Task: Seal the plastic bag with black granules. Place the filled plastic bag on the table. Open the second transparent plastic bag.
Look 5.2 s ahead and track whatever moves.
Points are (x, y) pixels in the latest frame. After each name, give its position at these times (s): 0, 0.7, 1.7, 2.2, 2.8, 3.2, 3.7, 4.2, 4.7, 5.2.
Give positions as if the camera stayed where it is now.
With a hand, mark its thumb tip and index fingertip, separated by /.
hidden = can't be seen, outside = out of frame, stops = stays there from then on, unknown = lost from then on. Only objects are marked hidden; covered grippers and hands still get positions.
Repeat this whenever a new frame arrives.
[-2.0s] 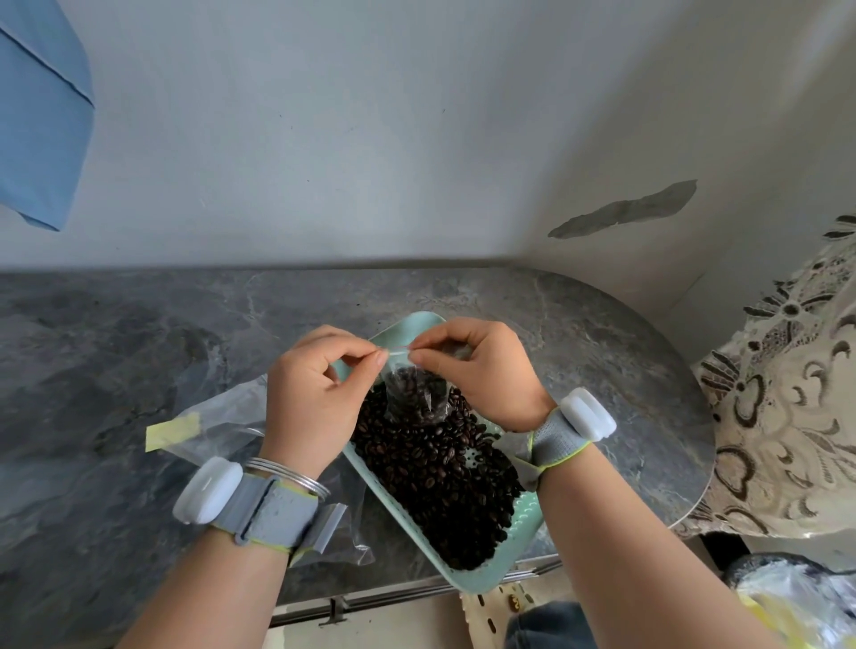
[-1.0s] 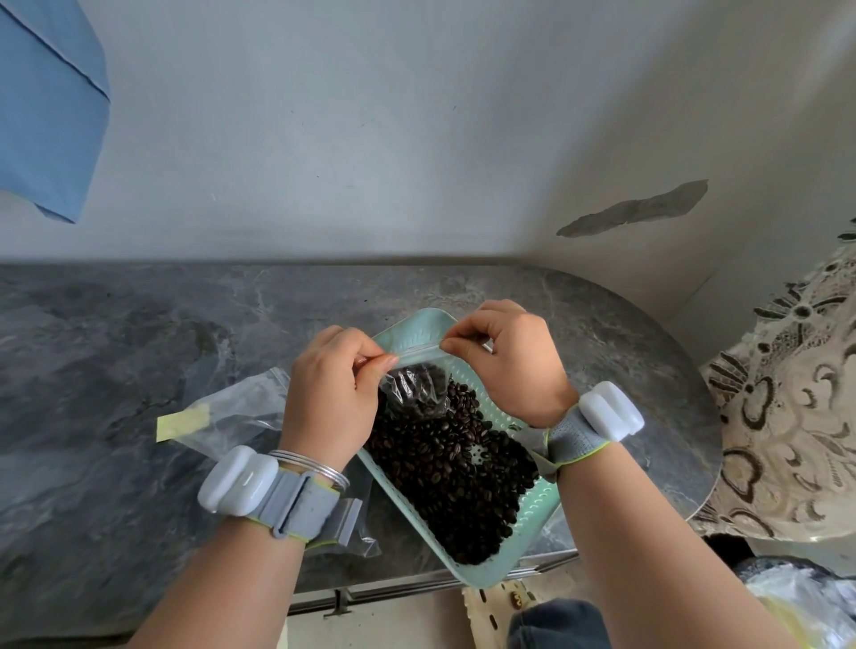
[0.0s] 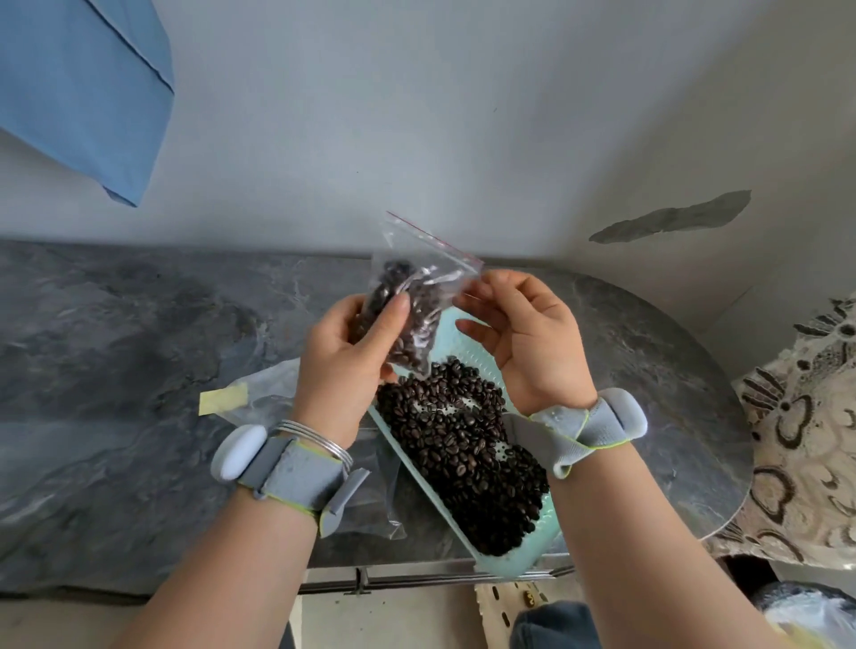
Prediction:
clear zip bag of black granules: (412, 301) (206, 365) (217, 370) stops
small transparent zip bag: (374, 492) (330, 426) (451, 346) (433, 359) (451, 366) (448, 371) (447, 369) (453, 358) (452, 343) (455, 349)
left hand: (411, 296)/(403, 308) (222, 345)/(186, 345) (416, 346)/(415, 348) (431, 319)/(426, 339) (455, 333)/(440, 353) (448, 344)/(441, 362) (446, 346)/(453, 354) (451, 342)/(463, 346) (441, 344)/(449, 355) (410, 364)/(428, 355)
right hand: (488, 278)/(487, 285) (330, 420)/(339, 420) (560, 288)/(545, 302) (430, 388)/(453, 364) (458, 347)/(460, 362) (458, 360)/(454, 367) (465, 355)/(456, 363) (465, 349)/(460, 359) (476, 335)/(473, 343) (495, 348)/(500, 365)

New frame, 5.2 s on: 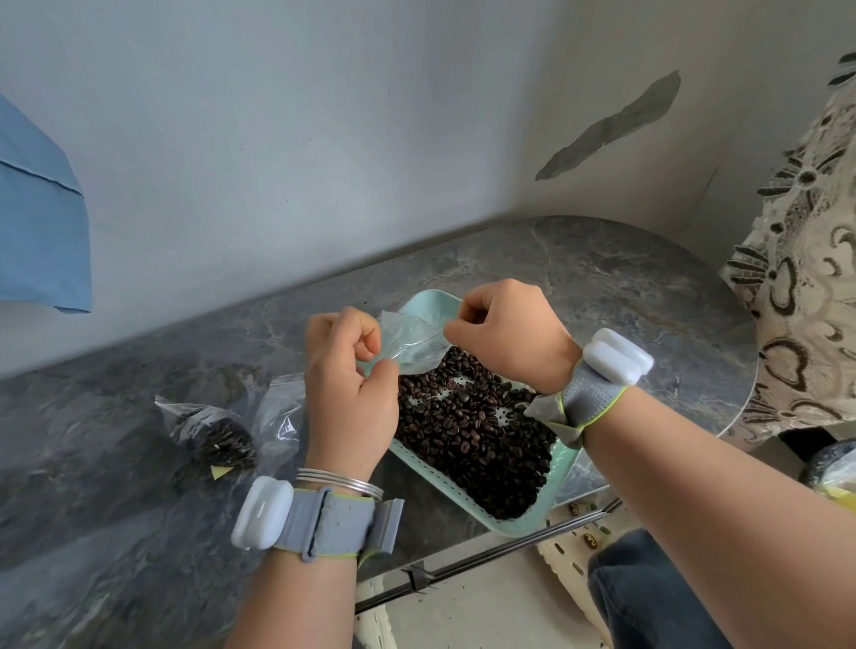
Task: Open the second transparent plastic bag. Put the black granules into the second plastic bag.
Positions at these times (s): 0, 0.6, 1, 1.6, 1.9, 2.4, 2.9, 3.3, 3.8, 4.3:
small transparent zip bag: (409, 341) (429, 353) (393, 341) (409, 375) (413, 362) (437, 379) (463, 381) (459, 380) (455, 377) (403, 362)
left hand: (375, 370)/(381, 357) (440, 358)/(410, 364) (385, 334)/(374, 335) (406, 365)/(392, 363) (414, 371)/(401, 379) (440, 375)/(421, 372) (463, 383)/(444, 380) (460, 378)/(441, 376) (455, 370)/(435, 370) (389, 357)/(377, 366)
right hand: (453, 325)/(461, 340) (465, 323)/(465, 341) (457, 357)/(454, 351) (471, 418)/(478, 384) (432, 450)/(439, 414) (471, 329)/(477, 353) (468, 270)/(464, 282) (470, 286)/(470, 297) (478, 277)/(462, 296) (429, 444)/(408, 418)

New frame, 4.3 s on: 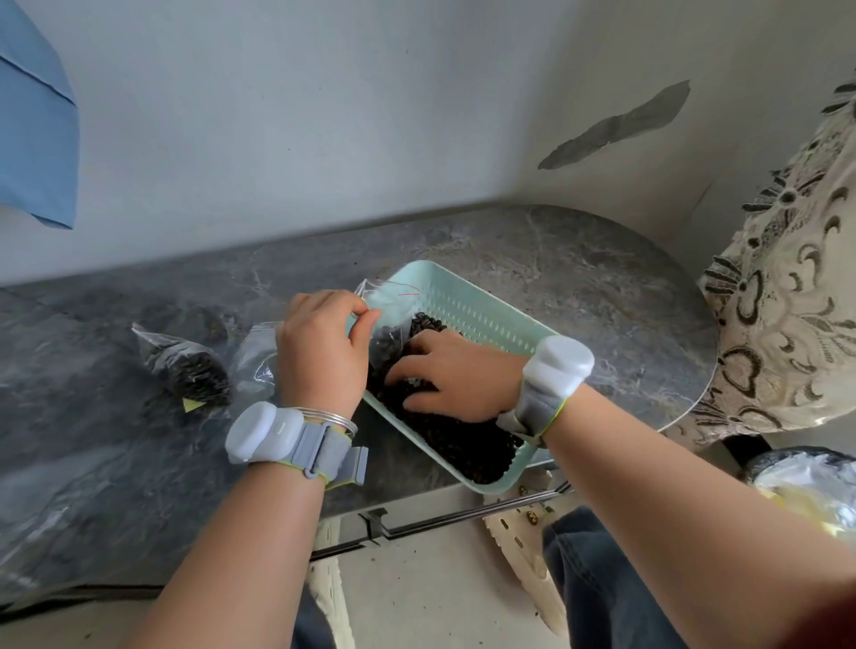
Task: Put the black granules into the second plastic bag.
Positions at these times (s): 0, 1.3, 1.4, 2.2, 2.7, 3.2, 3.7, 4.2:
small transparent zip bag: (387, 318) (404, 330) (417, 333) (431, 330) (429, 327) (425, 326) (409, 317) (401, 317)
left hand: (373, 311)/(361, 318) (400, 320)/(388, 319) (413, 325)/(400, 320) (429, 331)/(412, 327) (429, 329)/(412, 325) (420, 324)/(406, 323) (405, 304)/(391, 306) (390, 313)/(379, 316)
right hand: (401, 401)/(385, 375) (435, 346)/(441, 362) (445, 299)/(444, 323) (459, 234)/(451, 243) (452, 241)/(449, 251) (449, 243)/(417, 251) (463, 221)/(437, 211) (414, 388)/(424, 384)

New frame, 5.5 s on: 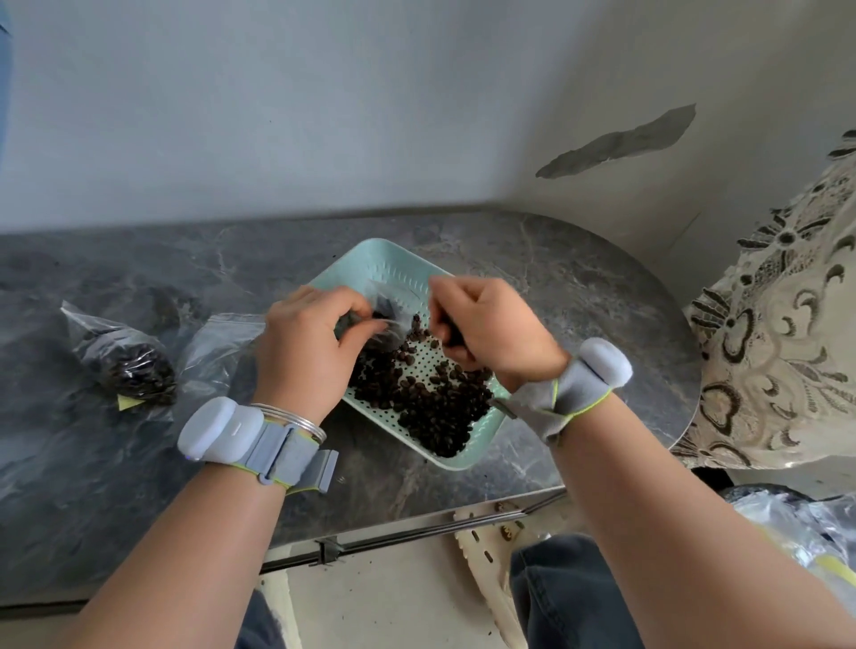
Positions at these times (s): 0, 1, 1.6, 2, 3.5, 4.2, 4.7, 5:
small transparent zip bag: (385, 321) (399, 336) (369, 319) (368, 313) (394, 333) (405, 331) (402, 331) (383, 311)
left hand: (381, 322)/(365, 314) (403, 335)/(385, 329) (366, 293)/(350, 300) (352, 304)/(337, 311) (395, 331)/(377, 329) (405, 323)/(389, 327) (403, 318)/(389, 320) (370, 277)/(363, 274)
right hand: (430, 278)/(436, 323) (447, 236)/(443, 263) (441, 267)/(439, 328) (431, 378)/(420, 391) (457, 245)/(461, 284) (441, 241)/(439, 254) (450, 221)/(445, 252) (506, 204)/(494, 231)

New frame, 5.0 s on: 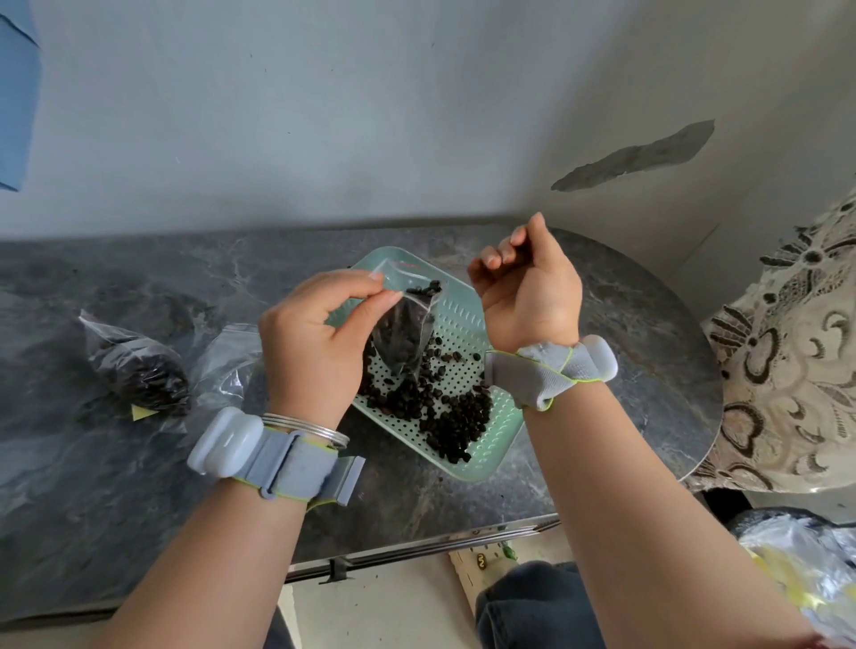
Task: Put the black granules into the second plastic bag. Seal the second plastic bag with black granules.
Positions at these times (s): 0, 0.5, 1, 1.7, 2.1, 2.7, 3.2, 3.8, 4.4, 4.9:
small transparent zip bag: (403, 325) (374, 312) (373, 328) (380, 330) (392, 337) (390, 339) (410, 360) (414, 348) (437, 347) (441, 353)
left hand: (390, 290)/(382, 287) (359, 277)/(355, 275) (357, 304)/(347, 307) (376, 302)/(367, 303) (396, 330)/(384, 332) (395, 314)/(383, 317) (419, 320)/(406, 305) (386, 323)/(389, 288) (362, 315)/(384, 276) (402, 352)/(413, 343)
right hand: (527, 217)/(515, 246) (421, 354)/(398, 334) (409, 470)/(412, 394) (413, 346)/(454, 387) (460, 219)/(460, 259) (482, 231)/(487, 278) (434, 311)/(447, 302) (432, 366)/(444, 320) (434, 323)/(438, 315) (453, 332)/(456, 328)

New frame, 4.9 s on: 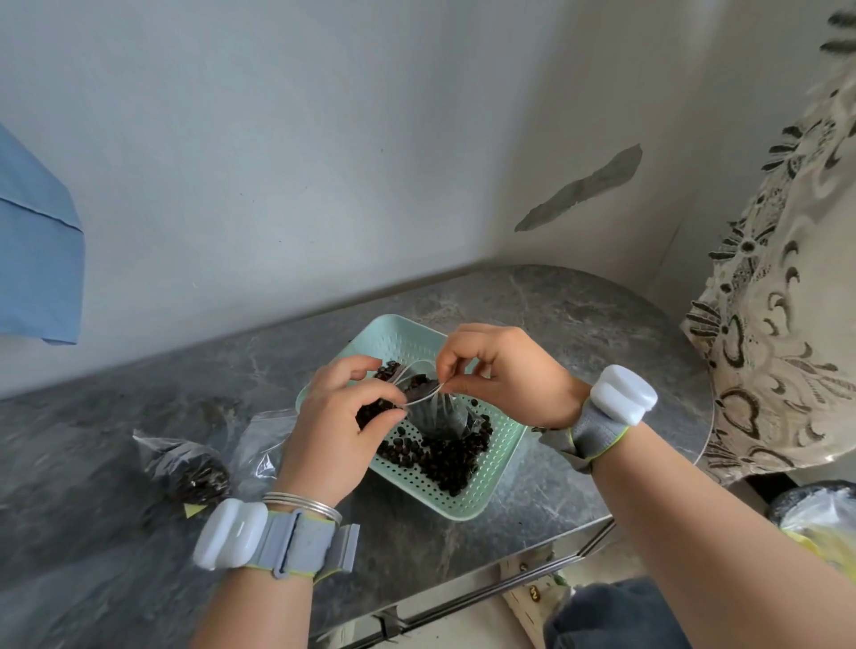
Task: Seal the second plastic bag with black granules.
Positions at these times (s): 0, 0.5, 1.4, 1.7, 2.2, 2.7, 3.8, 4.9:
small transparent zip bag: (433, 404) (422, 412) (417, 420) (420, 418) (421, 415) (421, 419) (417, 420) (408, 398)
left hand: (402, 410)/(408, 400) (391, 399)/(400, 379) (399, 404)/(399, 401) (400, 401)/(400, 401) (398, 398)/(399, 405) (393, 401)/(399, 396) (386, 398)/(392, 402) (367, 382)/(363, 387)
right hand: (440, 384)/(440, 380) (451, 381)/(454, 371) (422, 390)/(421, 382) (425, 384)/(422, 378) (420, 376)/(415, 375) (412, 386)/(409, 380) (399, 386)/(399, 385) (423, 358)/(427, 355)

